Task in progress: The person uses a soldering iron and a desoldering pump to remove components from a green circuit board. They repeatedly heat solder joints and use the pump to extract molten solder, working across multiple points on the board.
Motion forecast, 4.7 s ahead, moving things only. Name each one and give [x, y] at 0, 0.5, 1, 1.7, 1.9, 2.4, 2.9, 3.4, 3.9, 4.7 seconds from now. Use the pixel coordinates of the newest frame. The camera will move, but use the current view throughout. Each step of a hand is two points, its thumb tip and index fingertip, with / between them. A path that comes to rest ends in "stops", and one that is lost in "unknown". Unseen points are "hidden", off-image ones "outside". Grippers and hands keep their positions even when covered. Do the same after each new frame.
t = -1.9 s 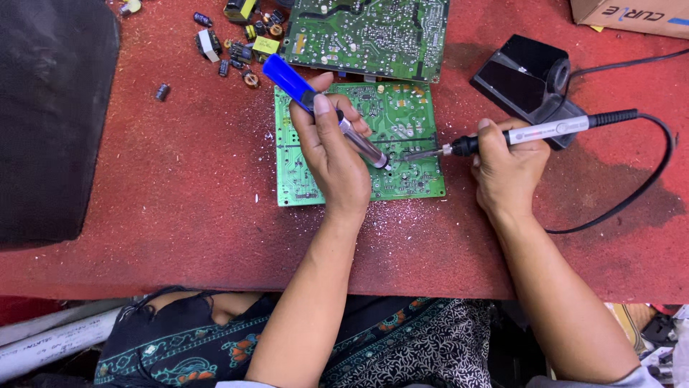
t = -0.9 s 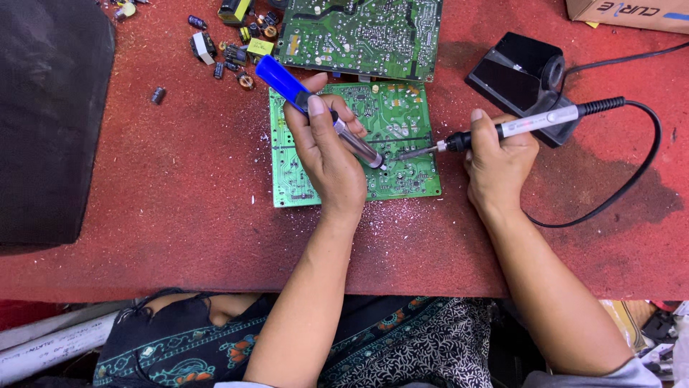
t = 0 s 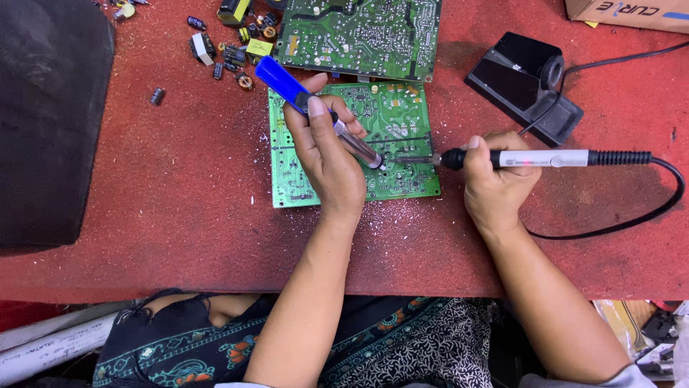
blue and silver desoldering pump: [320, 113] [321, 112] [321, 114] [318, 114] [318, 115] [318, 114] [318, 114] [306, 117] [308, 117] [314, 114]
white and black soldering iron: [512, 158] [513, 161] [513, 148] [514, 148] [514, 147] [515, 159] [503, 170] [515, 172] [510, 181] [449, 254]
left hand: [314, 106]/[322, 84] [316, 106]/[324, 84] [316, 107]/[324, 85] [313, 106]/[321, 84] [313, 107]/[321, 85] [312, 105]/[321, 85] [312, 107]/[322, 85] [300, 112]/[308, 89] [303, 111]/[310, 89] [311, 110]/[317, 87]
right hand: [475, 134]/[477, 151] [474, 136]/[476, 154] [475, 128]/[475, 143] [469, 134]/[471, 141] [481, 143]/[466, 138] [476, 153]/[472, 146] [464, 163]/[465, 155] [481, 163]/[480, 157] [472, 169]/[476, 163] [424, 223]/[429, 219]

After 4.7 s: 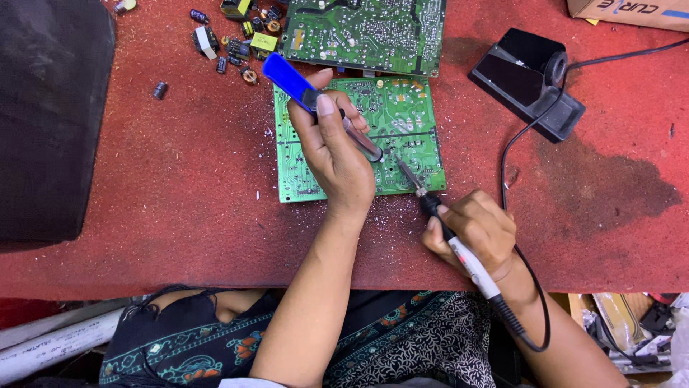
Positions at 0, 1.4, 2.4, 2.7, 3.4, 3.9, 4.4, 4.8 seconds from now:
white and black soldering iron: [455, 248] [489, 218] [511, 196] [508, 196] [503, 205] [503, 201] [504, 200] [507, 196]
right hand: [430, 217]/[436, 213] [465, 188]/[474, 196] [485, 170]/[485, 184] [480, 173]/[481, 185] [472, 180]/[479, 187] [466, 181]/[475, 182] [465, 183]/[474, 180] [468, 179]/[475, 173]

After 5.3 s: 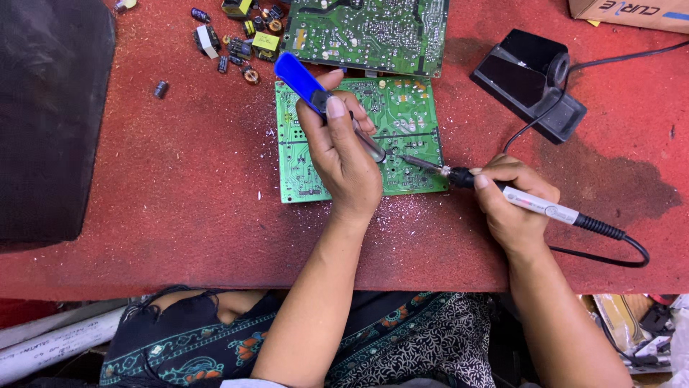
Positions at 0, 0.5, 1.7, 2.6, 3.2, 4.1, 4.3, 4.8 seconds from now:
white and black soldering iron: [511, 195] [510, 199] [509, 198] [520, 171] [521, 168] [521, 170] stops
right hand: [476, 174]/[480, 176] [474, 179]/[479, 180] [471, 178]/[478, 177] [480, 163]/[483, 152] [481, 159]/[496, 152] [477, 163]/[494, 157] stops

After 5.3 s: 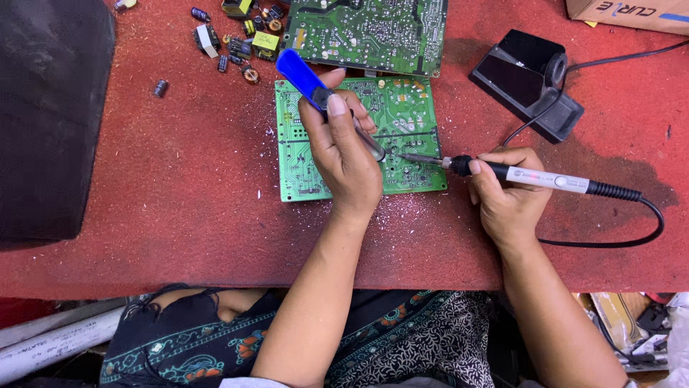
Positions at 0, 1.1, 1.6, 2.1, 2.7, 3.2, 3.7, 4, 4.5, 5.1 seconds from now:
left hand: [333, 102]/[341, 80] [333, 103]/[341, 80] [333, 102]/[341, 80] [333, 102]/[341, 80] [334, 103]/[342, 81] [335, 103]/[343, 80] [335, 103]/[343, 80] [334, 102]/[343, 80] [312, 110]/[320, 83] [349, 101]/[343, 76]

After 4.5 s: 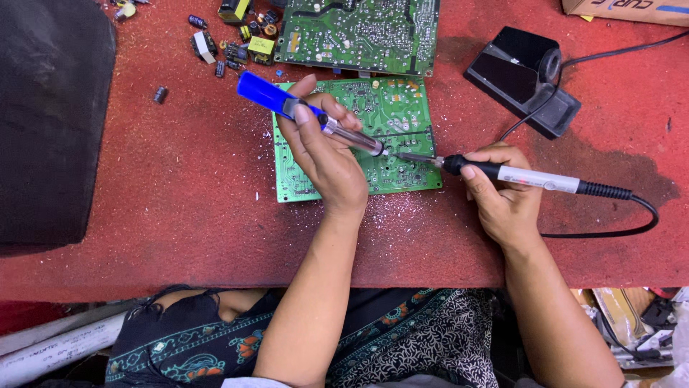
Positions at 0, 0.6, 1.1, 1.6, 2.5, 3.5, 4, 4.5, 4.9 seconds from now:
blue and silver desoldering pump: [314, 116] [332, 112] [396, 82] [332, 152] [318, 123] [321, 115] [323, 113] [319, 113] [317, 112]
white and black soldering iron: [508, 175] [509, 174] [558, 160] [525, 163] [515, 163] [519, 170] [518, 175] [517, 174] [508, 193]
left hand: [301, 113]/[309, 86] [338, 103]/[332, 79] [417, 95]/[411, 60] [253, 122]/[336, 148] [291, 106]/[299, 80] [311, 109]/[312, 78] [319, 108]/[320, 78] [314, 110]/[315, 79] [314, 109]/[316, 79]
right hand: [467, 168]/[474, 157] [466, 170]/[474, 158] [524, 141]/[532, 140] [484, 157]/[490, 150] [476, 156]/[478, 149] [477, 160]/[481, 152] [475, 165]/[480, 157] [478, 163]/[480, 154] [471, 174]/[479, 167]

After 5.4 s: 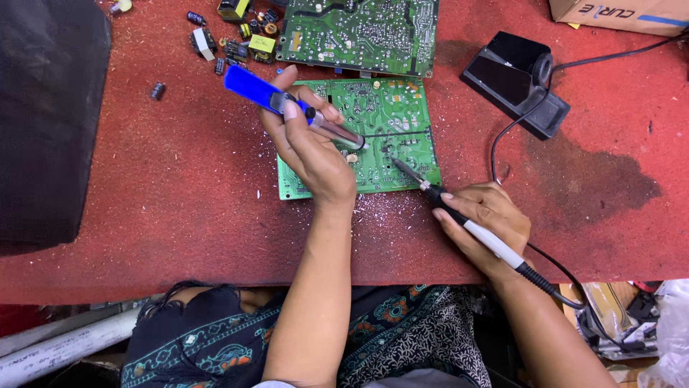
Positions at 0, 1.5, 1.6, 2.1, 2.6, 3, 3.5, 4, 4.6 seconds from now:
blue and silver desoldering pump: [298, 111] [344, 30] [331, 45] [213, 70] [233, 65] [221, 71] [194, 69] [231, 87] [246, 94]
white and black soldering iron: [473, 230] [508, 203] [501, 202] [533, 165] [476, 89] [462, 104] [483, 87] [485, 92] [500, 91]
light green circuit board: [356, 137] [356, 137] [356, 137] [356, 137] [356, 137] [356, 137] [356, 137] [356, 137] [371, 143]
left hand: [292, 108]/[291, 77] outside outside [181, 42]/[193, 28] [212, 43]/[219, 31] [197, 53]/[203, 32] [184, 50]/[172, 30] [208, 57]/[213, 44] [237, 67]/[247, 53]
right hand: [437, 212]/[443, 198] [477, 184]/[481, 178] [469, 185]/[472, 177] [509, 142]/[507, 155] [466, 70]/[449, 84] [443, 92]/[441, 99] [491, 69]/[466, 78] [494, 76]/[472, 84] [510, 74]/[485, 82]

